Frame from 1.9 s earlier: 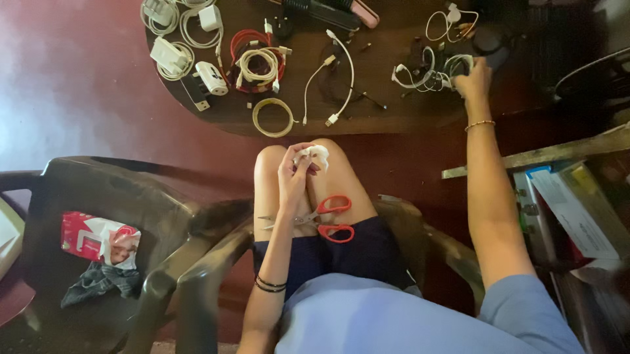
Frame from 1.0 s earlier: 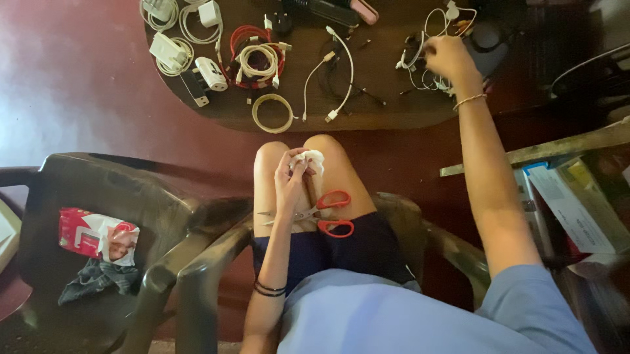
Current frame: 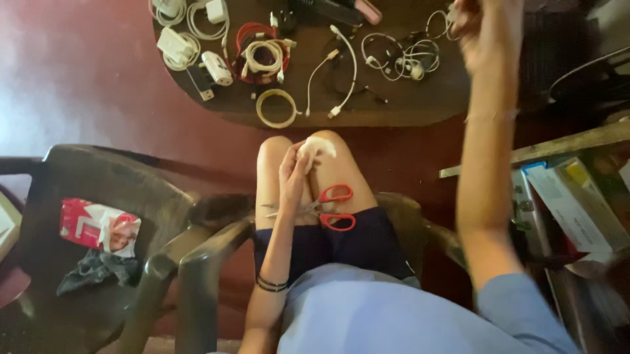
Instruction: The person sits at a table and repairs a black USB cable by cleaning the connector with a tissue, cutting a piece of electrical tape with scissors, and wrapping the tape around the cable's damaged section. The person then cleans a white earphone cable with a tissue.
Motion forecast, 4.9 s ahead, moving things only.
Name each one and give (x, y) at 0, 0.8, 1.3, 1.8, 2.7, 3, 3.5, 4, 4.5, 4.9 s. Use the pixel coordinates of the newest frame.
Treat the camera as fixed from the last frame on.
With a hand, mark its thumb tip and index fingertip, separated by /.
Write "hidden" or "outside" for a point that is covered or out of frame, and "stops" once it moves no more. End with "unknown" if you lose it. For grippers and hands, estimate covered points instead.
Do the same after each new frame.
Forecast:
white tissue: (317, 148) (307, 156) (304, 149) (328, 164) (337, 191) (304, 186) (321, 190) (326, 198) (259, 159) (322, 163)
short black USB cable: hidden hidden (338, 175) hidden hidden (326, 171) (332, 175) (334, 181) (309, 166) (310, 170)
left hand: (305, 153)/(310, 144) (302, 155)/(304, 143) (294, 151)/(301, 134) (320, 159)/(326, 152) (325, 175)/(321, 178) (303, 174)/(302, 170) (320, 173)/(314, 172) (322, 177)/(313, 179) (239, 172)/(245, 166) (314, 183)/(323, 177)
right hand: outside (323, 176)/(318, 177) (341, 171)/(334, 179) (335, 177)/(327, 176) (337, 172)/(336, 165) (355, 166)/(357, 161) (343, 173)/(347, 168) (341, 174)/(344, 168) (341, 182)/(336, 178) (329, 191)/(328, 186)

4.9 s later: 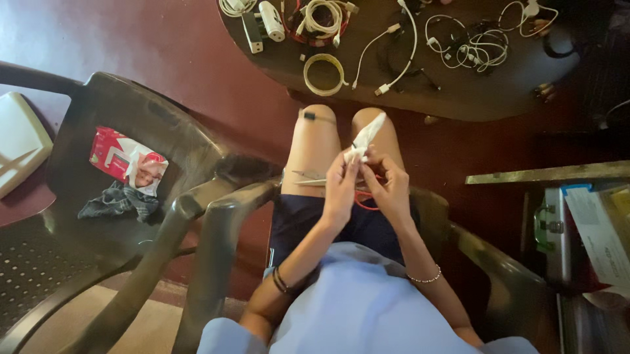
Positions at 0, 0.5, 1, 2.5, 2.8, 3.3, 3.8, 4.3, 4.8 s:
white tissue: (364, 138) (345, 124) (344, 123) (362, 136) (340, 120) (322, 141) (355, 137) (357, 142) (346, 139)
short black USB cable: (350, 144) (341, 141) (342, 142) (360, 155) (361, 155) (362, 156) hidden hidden hidden
left hand: (353, 156)/(362, 153) (333, 133)/(344, 128) (331, 132)/(343, 125) (355, 140)/(360, 138) (326, 128)/(332, 120) (321, 129)/(332, 122) (348, 143)/(363, 130) (358, 155)/(364, 141) (355, 140)/(356, 136)
right hand: (365, 168)/(364, 164) (365, 175)/(361, 173) (370, 168)/(368, 169) (363, 158)/(370, 136) (361, 159)/(354, 151) (365, 160)/(354, 154) (362, 161)/(353, 155) (356, 159)/(357, 149) (353, 162)/(354, 154)

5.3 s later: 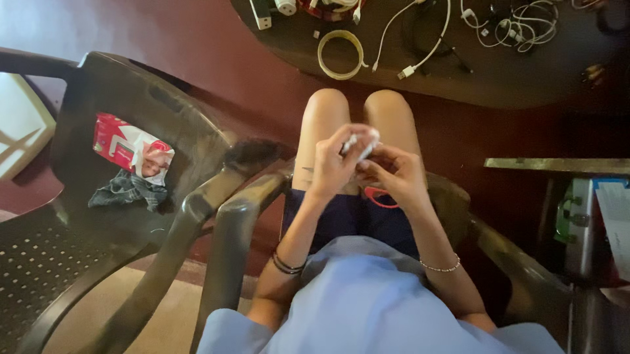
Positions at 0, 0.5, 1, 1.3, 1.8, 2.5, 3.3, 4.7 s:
white tissue: (362, 145) (369, 139) (363, 145) (359, 147) (363, 151) (362, 131) (348, 134) (354, 140)
short black USB cable: hidden hidden hidden (373, 170) (381, 217) (400, 100) hidden hidden
left hand: (367, 137)/(370, 127) (365, 136)/(373, 126) (358, 143)/(372, 137) (363, 148)/(370, 147) (362, 153)/(376, 146) (362, 134)/(360, 110) (345, 127)/(351, 111) (351, 132)/(357, 119)
right hand: (366, 162)/(363, 154) (361, 154)/(361, 141) (370, 156)/(363, 150) (379, 159)/(370, 169) (380, 159)/(380, 169) (403, 108)/(391, 100) (480, 36)/(494, 23) (515, 14)/(513, 12)

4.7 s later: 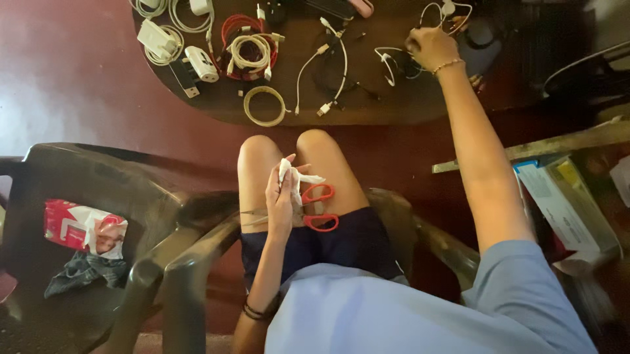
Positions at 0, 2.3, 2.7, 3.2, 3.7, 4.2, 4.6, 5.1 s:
white tissue: (293, 177) (346, 99) (329, 60) (308, 11) (289, 70) (352, 66) (340, 43) (339, 52)
tangled white earphones and cables: (406, 59) hidden (395, 83) (402, 85) (401, 71) (397, 66) (399, 69) (400, 58)
left hand: (289, 171)/(293, 157) (355, 109)/(343, 88) outside outside (295, 26)/(299, 8) (378, 68)/(365, 52) (370, 36)/(357, 38) (358, 42)/(348, 51)

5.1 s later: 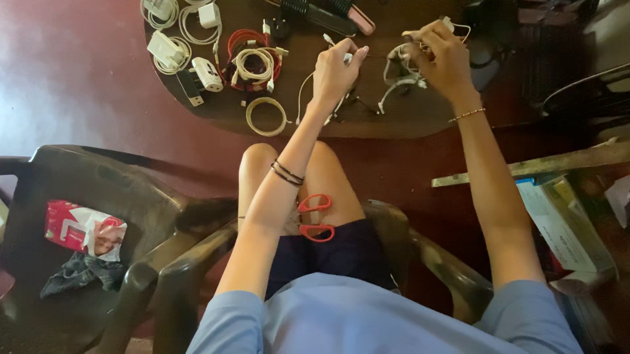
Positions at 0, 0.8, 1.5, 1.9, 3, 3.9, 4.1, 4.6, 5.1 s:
white tissue: (348, 58) (345, 57) (317, 118) (296, 164) (305, 175) (291, 181) (315, 185) (284, 174) (303, 177)
thin black USB cable: hidden hidden (311, 145) (324, 167) (349, 174) (340, 167) (341, 161) (342, 167) (336, 173)
tangled white earphones and cables: (407, 65) (404, 74) (414, 58) (402, 91) stops
left hand: (366, 48)/(357, 57) (362, 40)/(364, 50) (310, 96)/(313, 107) (312, 157)/(315, 148) (290, 172)/(303, 146) (288, 184)/(297, 156) (308, 183)/(314, 174) (277, 175)/(289, 164) (294, 179)/(308, 175)
right hand: (405, 50)/(411, 46) (395, 66)/(407, 62) (412, 73)/(400, 78) (331, 159)/(327, 162) (311, 184)/(309, 191) (314, 197)/(317, 212) (317, 203)/(310, 202) (312, 194)/(320, 209) (315, 188)/(305, 203)

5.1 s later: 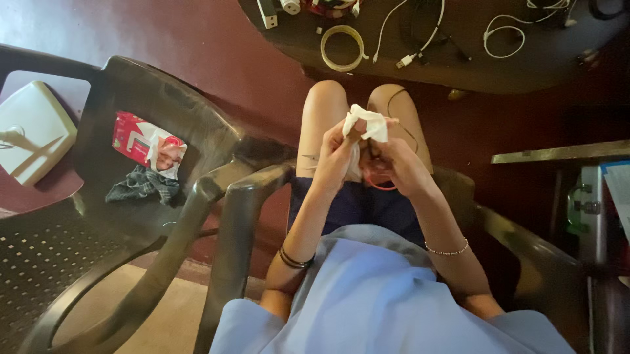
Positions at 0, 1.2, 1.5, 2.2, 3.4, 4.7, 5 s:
white tissue: (365, 124) (335, 128) (354, 129) (315, 123) (352, 113) (341, 107) (333, 114)
thin black USB cable: (402, 124) (390, 144) (394, 142) (339, 133) (317, 99) (364, 113) (365, 112)
left hand: (356, 125)/(370, 122) (321, 112)/(348, 101) (359, 125)/(368, 125) (314, 115)/(322, 115) (350, 120)/(354, 110) (340, 107)/(335, 105) (327, 112)/(327, 104)
right hand: (374, 139)/(361, 154) (373, 140)/(360, 142) (371, 146)/(369, 137) (382, 157)/(369, 153) (378, 138)/(372, 137) (358, 147)/(353, 137) (371, 129)/(362, 135)

